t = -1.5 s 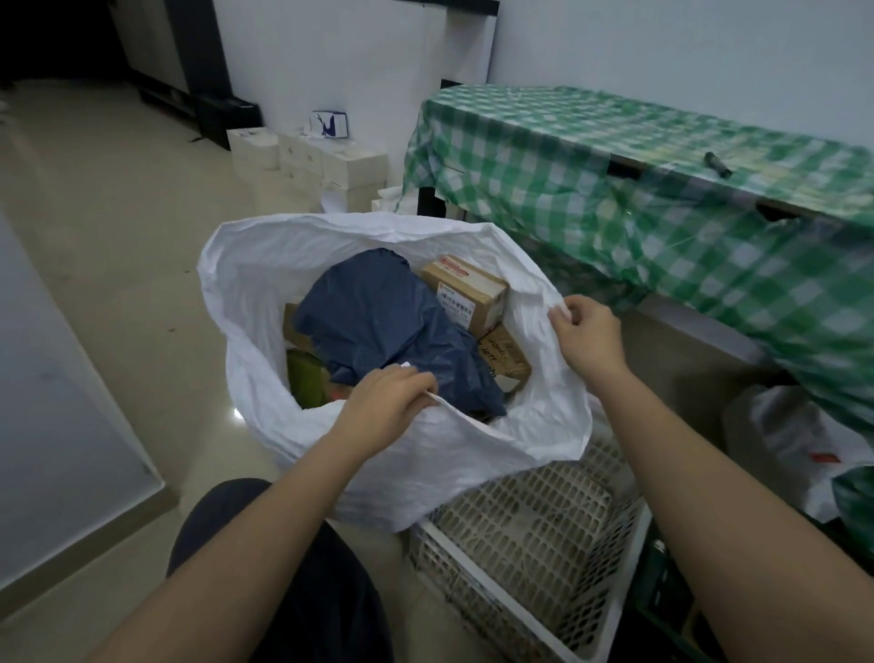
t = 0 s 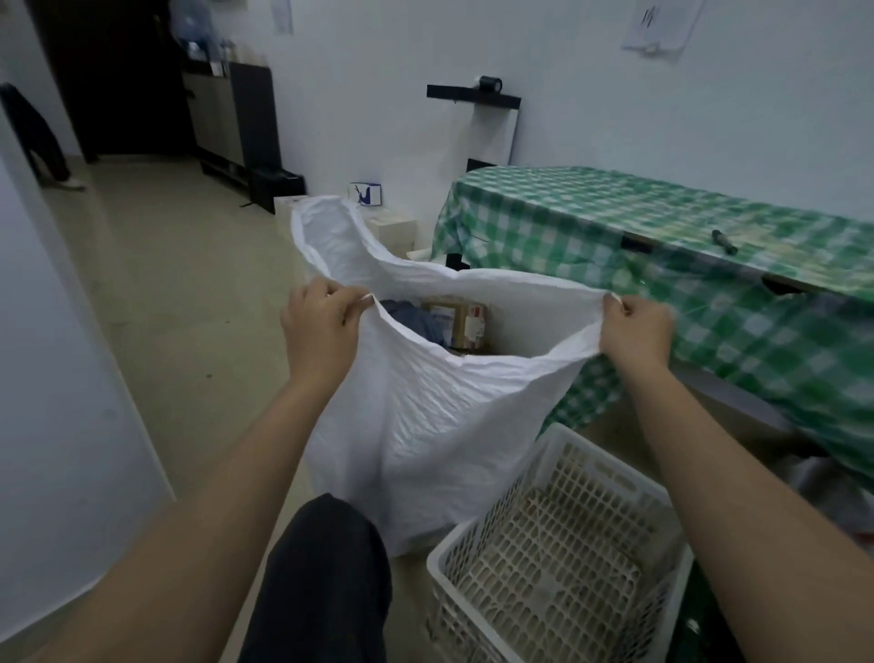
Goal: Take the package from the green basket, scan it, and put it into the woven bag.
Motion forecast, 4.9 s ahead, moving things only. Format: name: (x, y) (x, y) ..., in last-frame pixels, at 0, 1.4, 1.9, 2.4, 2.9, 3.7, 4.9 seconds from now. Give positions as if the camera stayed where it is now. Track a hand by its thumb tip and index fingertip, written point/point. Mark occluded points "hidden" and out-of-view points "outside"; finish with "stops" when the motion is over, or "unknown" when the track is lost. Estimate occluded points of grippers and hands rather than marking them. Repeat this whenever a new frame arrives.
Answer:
white woven bag: (430, 390) (402, 408) (377, 406) (390, 413) (392, 392) (380, 341) (404, 379)
left hand: (360, 298)/(360, 295) (339, 332)/(304, 290) (280, 355)/(213, 376) (303, 403)/(304, 372) (283, 336)/(286, 335) (276, 246)/(283, 252) (304, 302)/(300, 293)
right hand: (616, 293)/(612, 326) (493, 329)/(503, 329) (489, 325)/(495, 326) (424, 384)/(430, 327) (456, 269)/(450, 286) (530, 235)/(525, 259) (542, 289)/(557, 282)

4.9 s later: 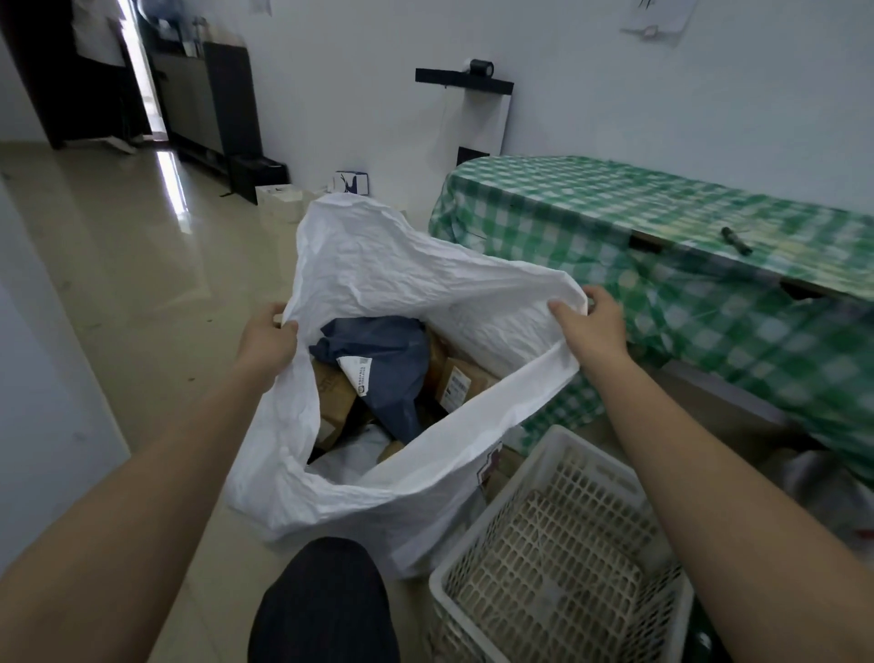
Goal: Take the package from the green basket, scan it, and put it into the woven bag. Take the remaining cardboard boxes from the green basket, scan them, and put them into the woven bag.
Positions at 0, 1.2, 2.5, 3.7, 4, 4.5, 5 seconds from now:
white woven bag: (403, 396) (392, 419) (609, 524) stops
left hand: (290, 315)/(286, 303) (266, 347)/(249, 305) outside outside outside outside outside/(743, 618)
right hand: (553, 298)/(567, 290) (549, 362)/(562, 350) outside outside outside outside outside

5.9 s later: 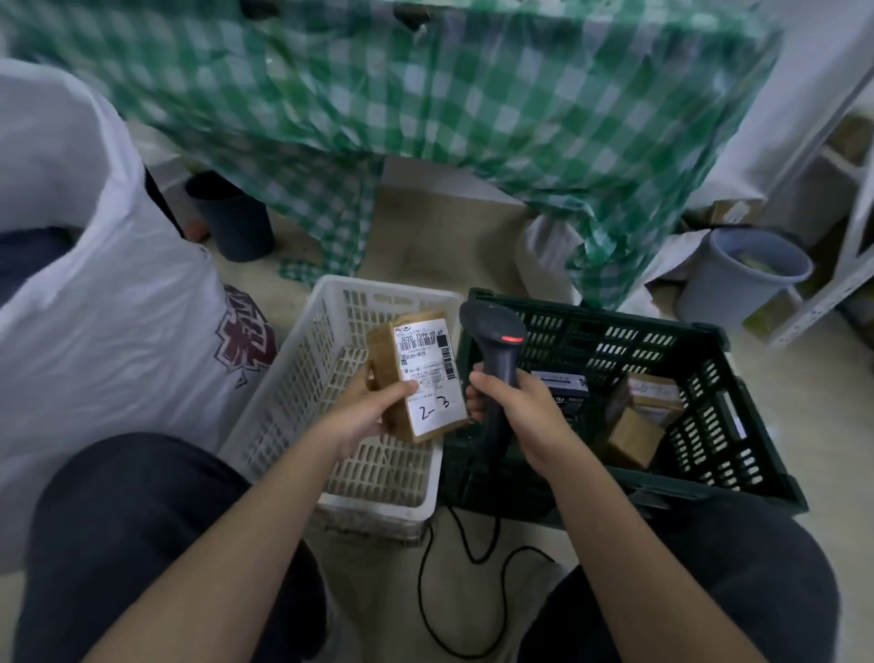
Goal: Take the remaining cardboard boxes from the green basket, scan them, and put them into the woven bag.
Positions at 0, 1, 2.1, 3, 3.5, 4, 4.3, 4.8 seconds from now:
black corded barcode scanner: (497, 349) (486, 374) (173, 56) (649, 317) (633, 351) (602, 383) (611, 381) (632, 341)
brown cardboard box marked 2-3: (418, 376) (406, 359) outside hidden hidden hidden hidden hidden
black and white box: (560, 391) (560, 391) (560, 391) (560, 391) (562, 385) (551, 402) (548, 404) (531, 361)
left hand: (417, 388)/(399, 363) (417, 368)/(383, 335) outside (542, 270)/(533, 245) (566, 376)/(558, 364) (546, 400)/(540, 365) (549, 404)/(535, 368) (524, 383)/(512, 318)
right hand: (470, 376)/(470, 377) (461, 400)/(472, 412) (147, 91)/(173, 119) (618, 334)/(628, 345) (617, 359)/(626, 367) (595, 387)/(598, 392) (601, 386)/(607, 393) (608, 329)/(604, 348)

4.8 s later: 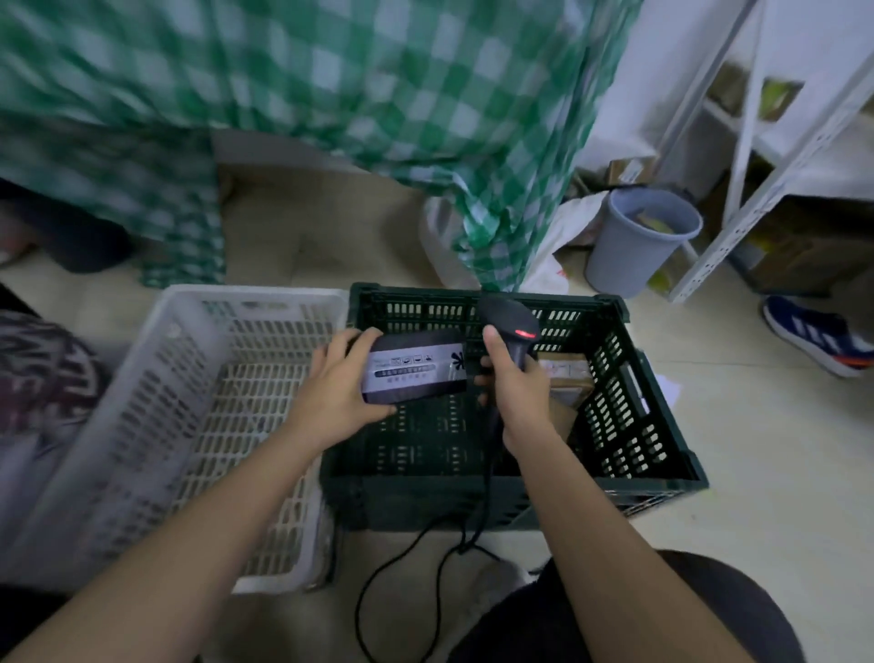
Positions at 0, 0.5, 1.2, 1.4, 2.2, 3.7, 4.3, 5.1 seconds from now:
black corded barcode scanner: (511, 339) (400, 423) (367, 443) (339, 448) (346, 442) outside (532, 338) (600, 372)
black and white box: (415, 368) (326, 448) (326, 423) (312, 411) (303, 395) outside stops
left hand: (395, 405)/(375, 326) (276, 513)/(264, 438) (243, 444)/(232, 439) (232, 436)/(209, 414) (203, 425)/(182, 389) outside (353, 286)/(358, 267) (542, 414)/(519, 398)
right hand: (481, 329)/(481, 351) (340, 433)/(380, 432) (338, 471)/(350, 463) (320, 480)/(337, 484) (327, 482)/(344, 490) outside (493, 353)/(499, 367) (573, 370)/(577, 387)

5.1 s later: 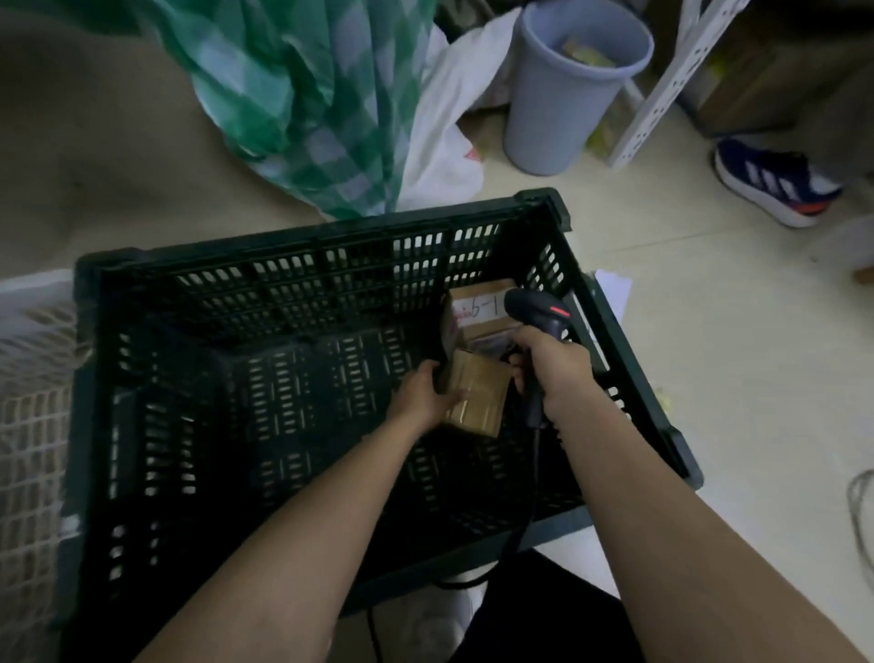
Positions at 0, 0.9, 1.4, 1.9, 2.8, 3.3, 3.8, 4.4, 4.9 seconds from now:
black corded barcode scanner: (541, 325) (515, 328) (423, 363) (253, 604) hidden hidden hidden hidden hidden
brown cardboard box marked 4-3: (475, 392) (443, 385) (243, 407) outside hidden hidden hidden hidden hidden
left hand: (469, 389)/(438, 364) (444, 387)/(407, 346) (176, 431)/(112, 370) outside unknown
right hand: (502, 334)/(511, 347) (486, 343)/(488, 350) (374, 381)/(386, 388) (136, 649)/(185, 611) unknown

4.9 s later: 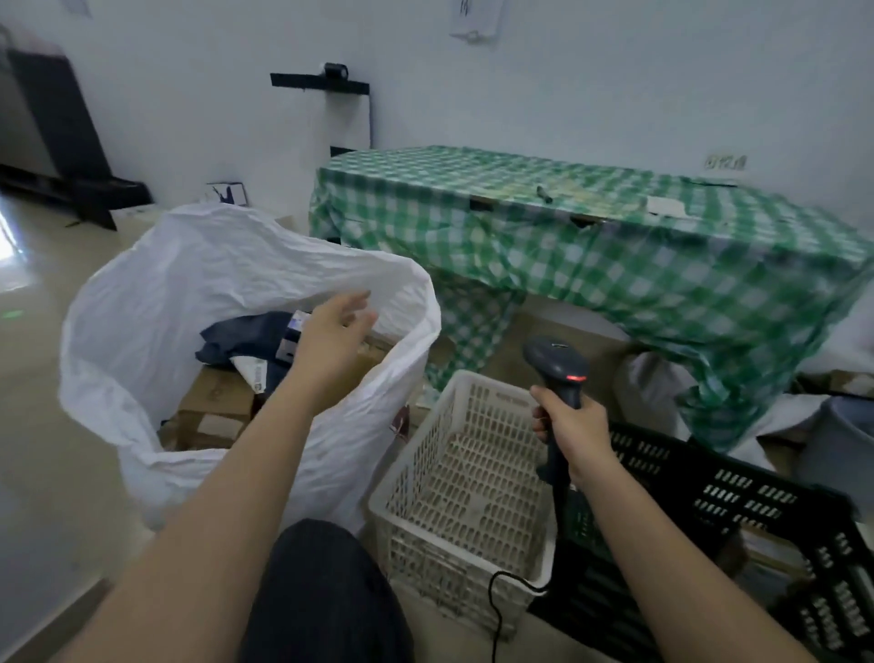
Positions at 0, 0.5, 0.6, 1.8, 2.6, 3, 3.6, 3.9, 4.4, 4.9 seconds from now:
black corded barcode scanner: (560, 376) (774, 506) (815, 528) (822, 560) (782, 473) (703, 481) (654, 499) (652, 496) (670, 524) (644, 547)
brown cardboard box marked 1-9: (762, 565) (762, 565) (762, 565) (763, 572) (669, 484) (603, 505) (584, 526) (581, 519) (578, 519) (579, 528)
left hand: (373, 308)/(370, 290) (645, 421)/(641, 408) (684, 451)/(678, 436) (757, 572)/(749, 537) (681, 488)/(652, 446) (595, 475)/(561, 459) (578, 495)/(550, 471) (570, 494)/(549, 466) (570, 499)/(541, 463) (581, 509)/(543, 468)
right hand: (535, 392)/(538, 402) (742, 513)/(746, 528) (781, 534)/(789, 551) (799, 561)/(805, 569) (768, 475)/(772, 478) (687, 483)/(680, 488) (645, 500)/(639, 504) (646, 499)/(638, 505) (665, 533)/(653, 546) (639, 561)/(645, 594)

